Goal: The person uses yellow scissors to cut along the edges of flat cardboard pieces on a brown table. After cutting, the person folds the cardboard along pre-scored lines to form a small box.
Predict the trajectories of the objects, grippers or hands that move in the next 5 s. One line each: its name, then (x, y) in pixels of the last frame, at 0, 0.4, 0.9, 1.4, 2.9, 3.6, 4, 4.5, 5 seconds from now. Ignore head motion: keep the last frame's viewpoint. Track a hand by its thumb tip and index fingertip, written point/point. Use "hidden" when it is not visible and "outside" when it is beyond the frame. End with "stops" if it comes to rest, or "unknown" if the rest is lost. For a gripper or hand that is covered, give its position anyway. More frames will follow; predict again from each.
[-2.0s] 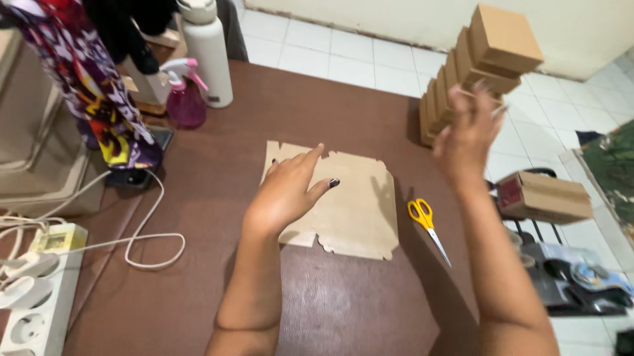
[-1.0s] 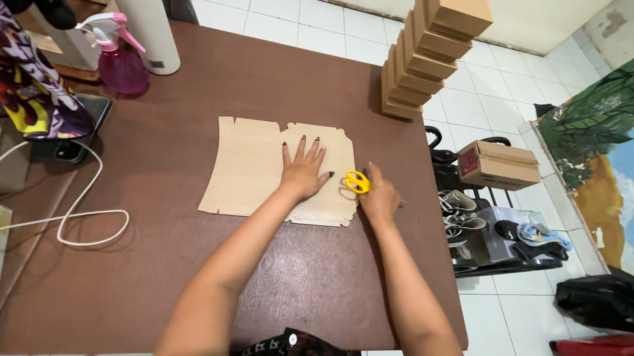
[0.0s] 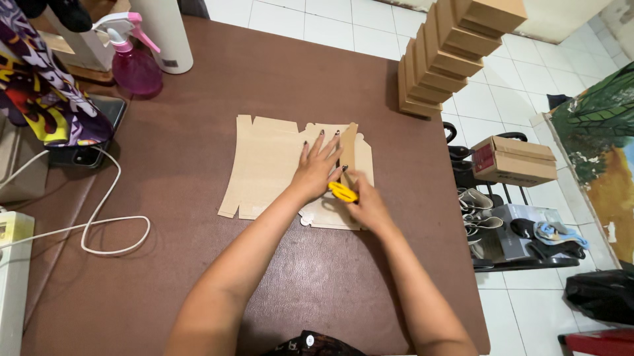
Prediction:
yellow-handled scissors: (347, 195) (373, 176) (354, 149) (359, 194) (355, 151) (353, 135) (363, 213) (355, 136) (359, 197)
flat die-cut cardboard box blank: (292, 173) (291, 168) (283, 161) (278, 160) (284, 169) (286, 165) (289, 162) (294, 165) (288, 161)
left hand: (340, 170)/(341, 147) (344, 184)/(338, 149) (340, 178)/(338, 151) stops
right hand: (346, 200)/(349, 176) (375, 187)/(381, 160) (364, 158)/(358, 140) (361, 205)/(361, 185) (362, 157)/(358, 141) (362, 137)/(358, 125) (371, 222)/(364, 203) (362, 141)/(359, 129) (363, 208)/(361, 191)

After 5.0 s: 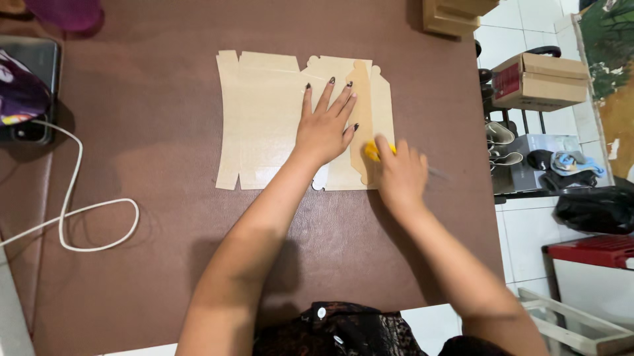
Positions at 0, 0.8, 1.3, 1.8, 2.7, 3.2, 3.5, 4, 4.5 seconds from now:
yellow-handled scissors: (378, 151) (379, 170) (420, 130) (420, 112) (391, 131) (373, 103) (372, 74) (375, 154) (372, 84)
flat die-cut cardboard box blank: (296, 123) (299, 127) (293, 119) (329, 123) (316, 126) (321, 122) stops
left hand: (352, 128)/(353, 95) (355, 130)/(353, 94) (362, 136)/(351, 91) (344, 106)/(330, 78) (334, 111)/(321, 73) (341, 119)/(342, 87) stops
right hand: (380, 161)/(379, 141) (386, 177)/(381, 152) (407, 134)/(417, 125) (402, 125)/(408, 119) (390, 140)/(393, 112) (372, 111)/(374, 89) (381, 78)/(374, 59) (385, 164)/(377, 141) (379, 92)/(375, 68)

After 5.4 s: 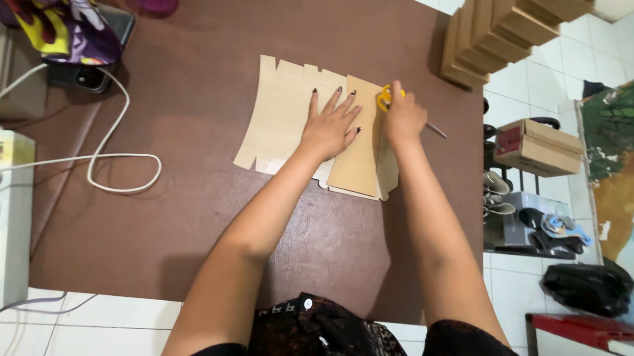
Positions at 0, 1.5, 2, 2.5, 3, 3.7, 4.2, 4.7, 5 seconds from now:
yellow-handled scissors: (389, 99) (429, 128) (425, 127) (426, 129) (419, 136) (385, 140) (395, 141) (371, 155) (377, 156)
flat die-cut cardboard box blank: (339, 132) (342, 133) (383, 64) (288, 116) (333, 105) (316, 119) (319, 121) (313, 121) (312, 122)
left hand: (356, 130)/(360, 104) (353, 120)/(342, 116) (357, 112)/(366, 105) (285, 86)/(295, 90) (289, 72)/(288, 51) (335, 113)/(335, 77) (360, 145)/(372, 122) (353, 147)/(376, 116) (362, 139)/(371, 118)
right hand: (394, 103)/(396, 87) (421, 133)/(437, 117) (420, 133)/(440, 117) (421, 135)/(437, 118) (419, 132)/(437, 108) (372, 147)/(385, 141) (385, 148)/(391, 147) (364, 163)/(368, 141) (369, 162)/(376, 138)

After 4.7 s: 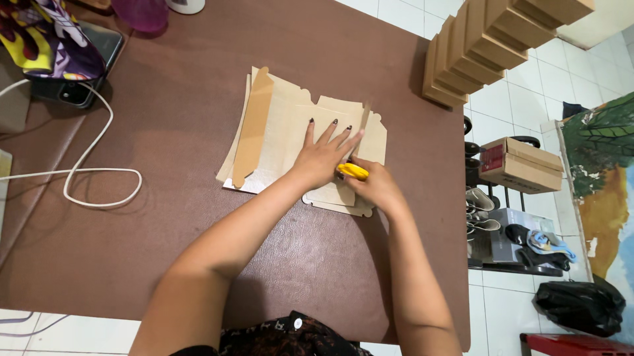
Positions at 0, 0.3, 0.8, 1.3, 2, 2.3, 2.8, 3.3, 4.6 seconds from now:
yellow-handled scissors: (356, 172) (360, 172) (373, 157) (365, 145) (366, 130) (365, 164) (361, 178) (368, 106) (367, 107)
left hand: (338, 164)/(360, 134) (346, 157)/(355, 137) (350, 164)/(354, 131) (350, 165)/(346, 126) (348, 161)/(345, 127) (343, 154)/(352, 132) (343, 154)/(352, 131) (349, 158)/(345, 121) (348, 157)/(344, 122)
right hand: (349, 179)/(352, 158) (353, 178)/(360, 155) (377, 168)/(376, 145) (366, 154)/(364, 132) (373, 137)/(365, 117) (369, 171)/(363, 150) (368, 183)/(362, 163) (372, 107)/(369, 93) (371, 111)/(371, 97)

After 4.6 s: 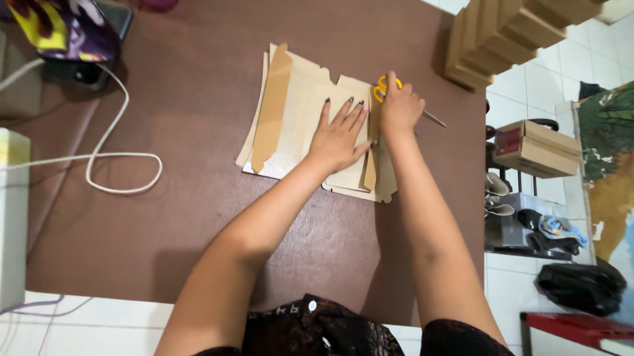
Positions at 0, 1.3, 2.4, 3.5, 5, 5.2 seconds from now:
yellow-handled scissors: (385, 90) (385, 94) (386, 114) (402, 167) (332, 135) (342, 142)
flat die-cut cardboard box blank: (316, 122) (317, 126) (319, 130) (319, 127) (339, 135) (342, 132)
left hand: (366, 143)/(363, 107) (368, 149)/(366, 106) (363, 144)/(366, 109) (368, 148)/(370, 118) (315, 129)/(307, 102) (326, 125)/(330, 87)
right hand: (390, 94)/(390, 79) (392, 96)/(391, 80) (391, 118)/(390, 101) (391, 179)/(415, 147) (326, 145)/(345, 113) (340, 157)/(347, 128)

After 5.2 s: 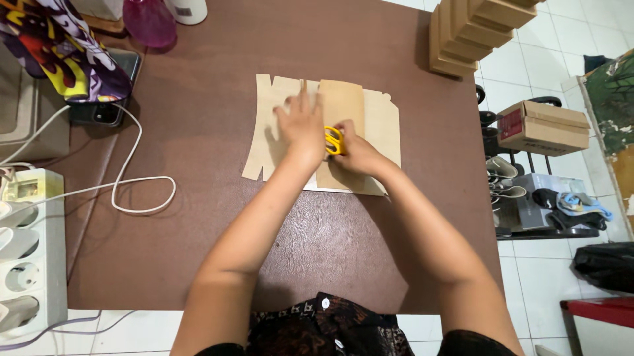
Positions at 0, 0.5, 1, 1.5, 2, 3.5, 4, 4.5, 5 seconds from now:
yellow-handled scissors: (335, 142) (390, 136) (364, 126) (364, 98) (362, 174) (365, 107) (364, 124) (366, 141) (366, 101)
left hand: (317, 128)/(316, 94) (350, 153)/(353, 124) (352, 152)/(347, 121) (344, 154)/(344, 120) stops
right hand: (335, 157)/(338, 129) (393, 144)/(395, 120) (363, 135)/(366, 117) (373, 101)/(366, 85) (373, 186)/(362, 163) (366, 114)/(367, 96) (368, 134)/(367, 112) (361, 147)/(368, 130) (373, 102)/(370, 86)

